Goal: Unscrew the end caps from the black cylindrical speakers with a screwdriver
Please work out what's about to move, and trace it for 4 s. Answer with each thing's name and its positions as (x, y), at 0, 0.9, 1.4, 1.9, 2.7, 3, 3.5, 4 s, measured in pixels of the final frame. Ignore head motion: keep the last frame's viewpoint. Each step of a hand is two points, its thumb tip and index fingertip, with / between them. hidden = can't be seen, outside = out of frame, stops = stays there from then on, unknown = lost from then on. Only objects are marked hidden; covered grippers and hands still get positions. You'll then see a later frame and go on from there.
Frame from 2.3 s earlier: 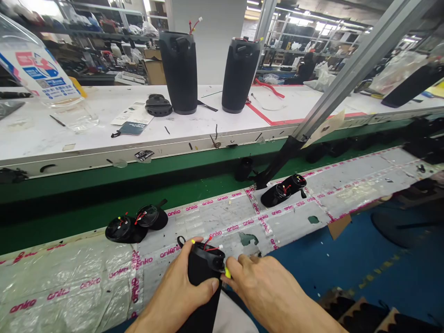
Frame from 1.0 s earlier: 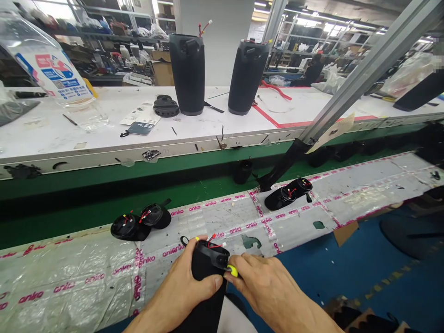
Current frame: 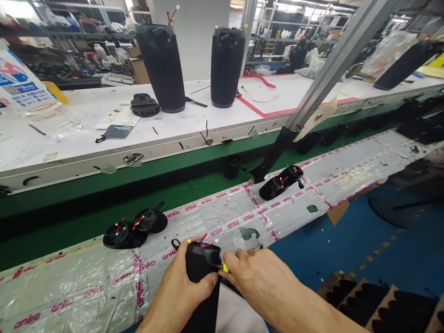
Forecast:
yellow and black hand tool: (225, 267) (221, 267) (220, 259) (238, 254) (227, 258) (227, 218) (215, 168) (241, 189)
black cylindrical speaker: (203, 282) (198, 282) (199, 273) (186, 270) (179, 227) (179, 222) (173, 218) (173, 218)
black cylindrical speaker: (232, 166) (232, 166) (232, 166) (232, 166) (232, 166) (232, 166) (212, 163) (200, 195)
left hand: (211, 270)/(200, 241) (212, 266)/(196, 240) (209, 259)/(199, 236) (180, 232)/(187, 235) (180, 231)/(174, 209) (179, 226)/(175, 210) (172, 225)/(163, 210) (185, 202)/(190, 194)
right hand: (225, 271)/(231, 270) (224, 272)/(227, 270) (214, 265)/(225, 259) (232, 255)/(229, 262) (221, 261)/(218, 258) (221, 219)/(220, 215) (212, 173)/(215, 167) (227, 195)/(230, 193)

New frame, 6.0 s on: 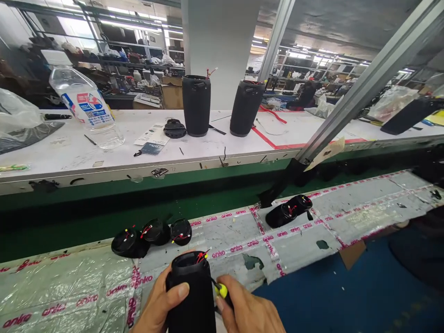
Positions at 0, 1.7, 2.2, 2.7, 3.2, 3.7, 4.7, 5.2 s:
yellow and black hand tool: hidden hidden hidden hidden (225, 292) (228, 296) (233, 282) (225, 298)
black cylindrical speaker: (191, 296) (191, 290) (189, 289) (194, 299) (199, 304) (200, 306) (204, 305) (196, 292)
left hand: (186, 280)/(190, 259) (187, 262)/(175, 242) (174, 259)/(196, 259) (201, 283)/(192, 249) (210, 298)/(201, 250) (211, 296)/(198, 251) (200, 285)/(201, 254) (186, 266)/(198, 254)

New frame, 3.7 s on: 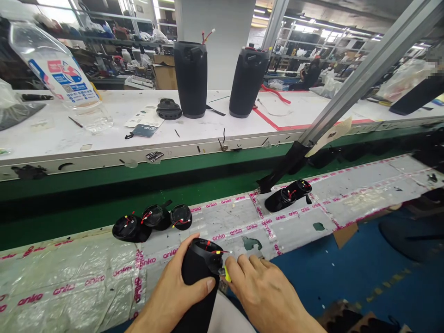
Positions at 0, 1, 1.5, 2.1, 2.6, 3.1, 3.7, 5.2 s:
yellow and black hand tool: (227, 275) (231, 262) (224, 276) (228, 267) (224, 269) (227, 270) (233, 271) (225, 270)
black cylindrical speaker: (199, 285) (199, 283) (193, 273) (193, 281) (197, 283) (198, 285) (201, 284) (194, 283)
left hand: (210, 275)/(197, 234) (199, 266)/(199, 238) (185, 249)/(197, 238) (185, 256)/(193, 245) (201, 264)/(210, 245) (203, 268)/(210, 248) (209, 270)/(205, 243) (205, 266)/(207, 245)
right hand: (236, 274)/(229, 267) (224, 263)/(225, 264) (210, 290)/(217, 269) (229, 274)/(223, 269) (227, 271)/(224, 264) (230, 271)/(228, 268) (246, 276)/(237, 277) (224, 266)/(223, 267)

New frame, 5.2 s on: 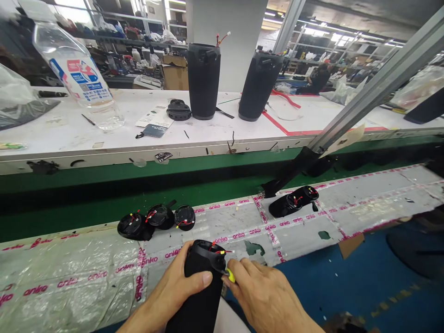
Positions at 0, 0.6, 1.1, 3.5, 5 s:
yellow and black hand tool: (230, 276) (228, 276) (225, 277) (292, 205) (238, 274)
black cylindrical speaker: (200, 287) (198, 286) (197, 286) (165, 240) (162, 242)
black cylindrical speaker: (282, 205) (282, 205) (282, 205) (283, 206) (205, 285)
left hand: (212, 271)/(212, 248) (211, 270)/(198, 240) (211, 271)/(199, 240) (173, 237)/(164, 221) (217, 273)/(221, 252)
right hand: (230, 272)/(229, 272) (240, 280)/(233, 279) (240, 281)/(233, 280) (283, 204)/(287, 203) (236, 272)/(237, 271)

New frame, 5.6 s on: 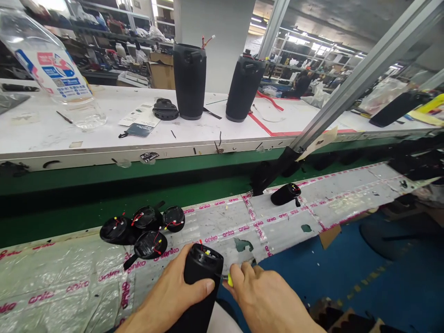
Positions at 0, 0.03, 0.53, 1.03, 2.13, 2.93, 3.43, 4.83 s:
yellow and black hand tool: (230, 280) (229, 280) (239, 263) (234, 281) (218, 275) (213, 273) (213, 270) (209, 269)
black cylindrical speaker: (198, 289) (197, 288) (202, 286) (201, 287) (188, 284) (189, 281) (189, 280) (175, 278)
left hand: (212, 280)/(205, 251) (212, 280)/(206, 251) (202, 275)/(200, 242) (194, 251)/(205, 249) (191, 265)/(195, 255) (193, 263)/(191, 245) (196, 263)/(187, 238) (174, 259)/(178, 250)
right hand: (236, 282)/(235, 285) (233, 283)/(233, 286) (222, 270)/(225, 251) (223, 254)/(220, 253) (216, 278)/(212, 270) (212, 277)/(209, 270) (214, 276)/(210, 273) (210, 271)/(207, 271)

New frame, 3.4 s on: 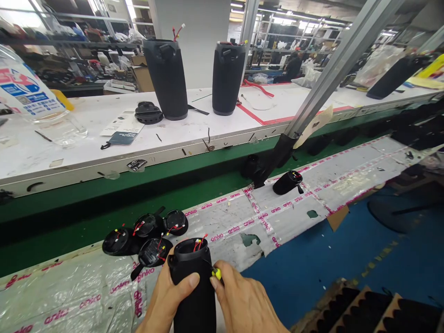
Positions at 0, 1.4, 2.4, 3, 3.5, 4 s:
black cylindrical speaker: (193, 287) (178, 286) (186, 289) stops
left hand: (197, 269)/(188, 243) (174, 267)/(180, 256) (191, 275)/(189, 243) (182, 270)/(189, 251) (183, 270)/(191, 253) (195, 269)/(192, 244)
right hand: (219, 279)/(214, 276) (214, 274)/(211, 275) (233, 280)/(224, 284) (210, 273)/(219, 271) (210, 273)/(217, 272) (222, 275)/(222, 281)

